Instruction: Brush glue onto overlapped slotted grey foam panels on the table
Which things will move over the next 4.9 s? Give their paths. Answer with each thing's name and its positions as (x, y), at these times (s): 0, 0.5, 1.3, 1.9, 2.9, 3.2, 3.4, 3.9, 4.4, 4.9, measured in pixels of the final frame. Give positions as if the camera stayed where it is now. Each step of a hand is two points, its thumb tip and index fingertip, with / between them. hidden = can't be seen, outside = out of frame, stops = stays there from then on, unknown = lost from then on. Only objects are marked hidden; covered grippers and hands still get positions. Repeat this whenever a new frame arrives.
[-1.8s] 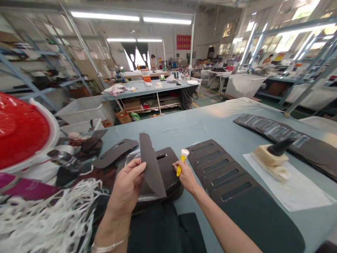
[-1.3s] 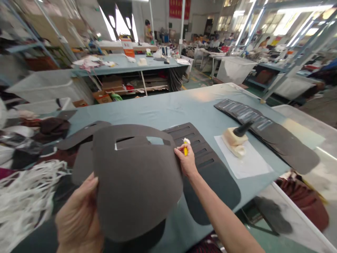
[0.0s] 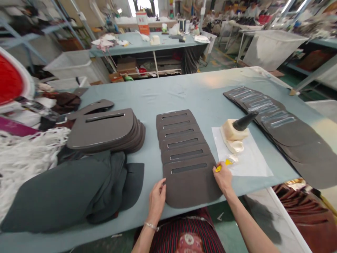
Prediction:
yellow-handled glue brush: (223, 165) (222, 164) (223, 163) (223, 163) (223, 163) (223, 162) (222, 162) (219, 160) (176, 172) (146, 179)
slotted grey foam panel: (192, 181) (191, 183) (194, 182) (191, 184) (192, 184) (191, 184) (189, 185) (184, 187) (193, 170) (193, 170)
left hand: (165, 186)/(166, 179) (166, 186)/(166, 179) (167, 187)/(166, 180) (165, 187)/(166, 180) (166, 187)/(166, 180) (166, 188)/(166, 180) (165, 188)/(166, 180) (163, 188)/(165, 180) (157, 186)/(156, 178) (114, 192)/(115, 191)
right hand: (216, 167)/(217, 166) (215, 167)/(216, 166) (218, 169)/(216, 166) (218, 170)/(216, 165) (217, 169)/(216, 165) (216, 167)/(217, 165) (216, 167)/(216, 164) (210, 164)/(212, 159) (175, 174)/(173, 172) (138, 190)/(138, 184)

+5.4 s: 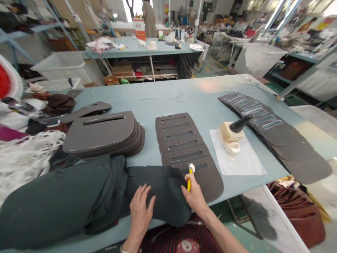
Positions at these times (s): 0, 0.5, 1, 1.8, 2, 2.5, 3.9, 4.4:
yellow-handled glue brush: (190, 176) (226, 176) (233, 174) (78, 122) (42, 130) (114, 104) (98, 114) (119, 108)
dark green fabric piece: (158, 193) (194, 192) (196, 190) (141, 153) stops
left hand: (153, 197)/(151, 187) (183, 213)/(189, 200) (182, 207)/(189, 195) (89, 144)/(86, 136) (87, 145)/(86, 138) (84, 144)/(86, 135) (72, 137)/(76, 132) (74, 136)/(77, 132)
right hand: (185, 187)/(186, 182) (221, 184)/(219, 181) (224, 178)/(224, 174) (74, 122)/(80, 123) (43, 127)/(44, 128) (109, 102)/(113, 106) (93, 112)/(97, 114) (115, 106)/(118, 108)

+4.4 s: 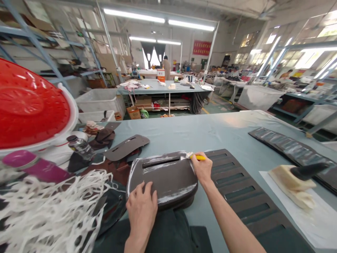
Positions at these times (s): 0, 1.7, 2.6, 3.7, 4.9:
yellow-handled glue brush: (196, 157) (304, 224) outside outside outside
slotted grey foam panel: (163, 177) (233, 245) outside outside outside
left hand: (151, 191)/(151, 184) (240, 245)/(225, 222) outside outside outside
right hand: (193, 155)/(191, 156) (295, 223)/(294, 222) outside outside outside

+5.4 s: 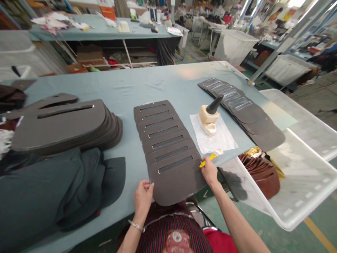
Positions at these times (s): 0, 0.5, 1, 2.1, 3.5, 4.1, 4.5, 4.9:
left hand: (153, 183)/(149, 183) (153, 185)/(149, 185) (154, 185)/(151, 183) (153, 184)/(150, 183) (153, 185)/(150, 184) (152, 185)/(149, 183) (153, 185)/(149, 176) (159, 185)/(159, 178)

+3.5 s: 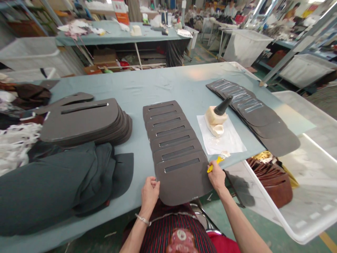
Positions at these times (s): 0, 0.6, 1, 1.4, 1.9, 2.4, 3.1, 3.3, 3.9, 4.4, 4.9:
yellow-handled glue brush: (217, 162) (217, 162) (216, 162) (216, 161) (218, 159) (175, 169) (225, 166) (229, 188) (219, 190) (198, 172) (172, 169)
left hand: (159, 181)/(156, 180) (159, 182)/(156, 180) (159, 181)/(156, 173) (165, 182)/(165, 175) (168, 184)/(165, 174) (167, 184)/(164, 178) (169, 184)/(165, 179) (169, 184)/(165, 179) (170, 184)/(166, 179) (166, 185)/(164, 180) (164, 185)/(161, 177)
right hand: (210, 166)/(210, 166) (210, 166)/(210, 166) (211, 168)/(210, 166) (210, 165)/(210, 165) (209, 164)/(210, 163) (174, 169)/(171, 169) (219, 165)/(217, 163) (217, 180)/(220, 181) (209, 185)/(214, 188) (199, 175)/(196, 171) (172, 171)/(170, 170)

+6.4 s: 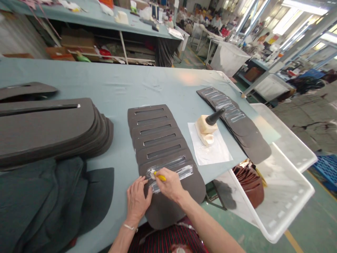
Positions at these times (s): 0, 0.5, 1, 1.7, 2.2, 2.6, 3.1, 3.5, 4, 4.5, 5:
yellow-handled glue brush: (157, 175) (213, 149) (220, 139) (153, 154) (153, 155) (175, 141) (176, 132) (145, 141) (181, 130) (181, 130) (158, 142)
left hand: (151, 188)/(149, 182) (151, 187)/(148, 180) (133, 188)/(133, 192) (143, 167)/(143, 163) (143, 167)/(142, 163) (141, 162)/(140, 160) (141, 155)/(141, 150) (140, 155)/(141, 150) (142, 154)/(141, 149) (141, 154)/(141, 149) (140, 162)/(144, 154)
right hand: (163, 173)/(160, 173) (211, 147)/(210, 148) (219, 138)/(218, 139) (154, 154)/(153, 154) (155, 154)/(153, 154) (175, 139)/(175, 141) (174, 132)/(174, 133) (149, 139)/(147, 140) (179, 130)/(178, 131) (178, 131)/(178, 132) (160, 141)/(157, 142)

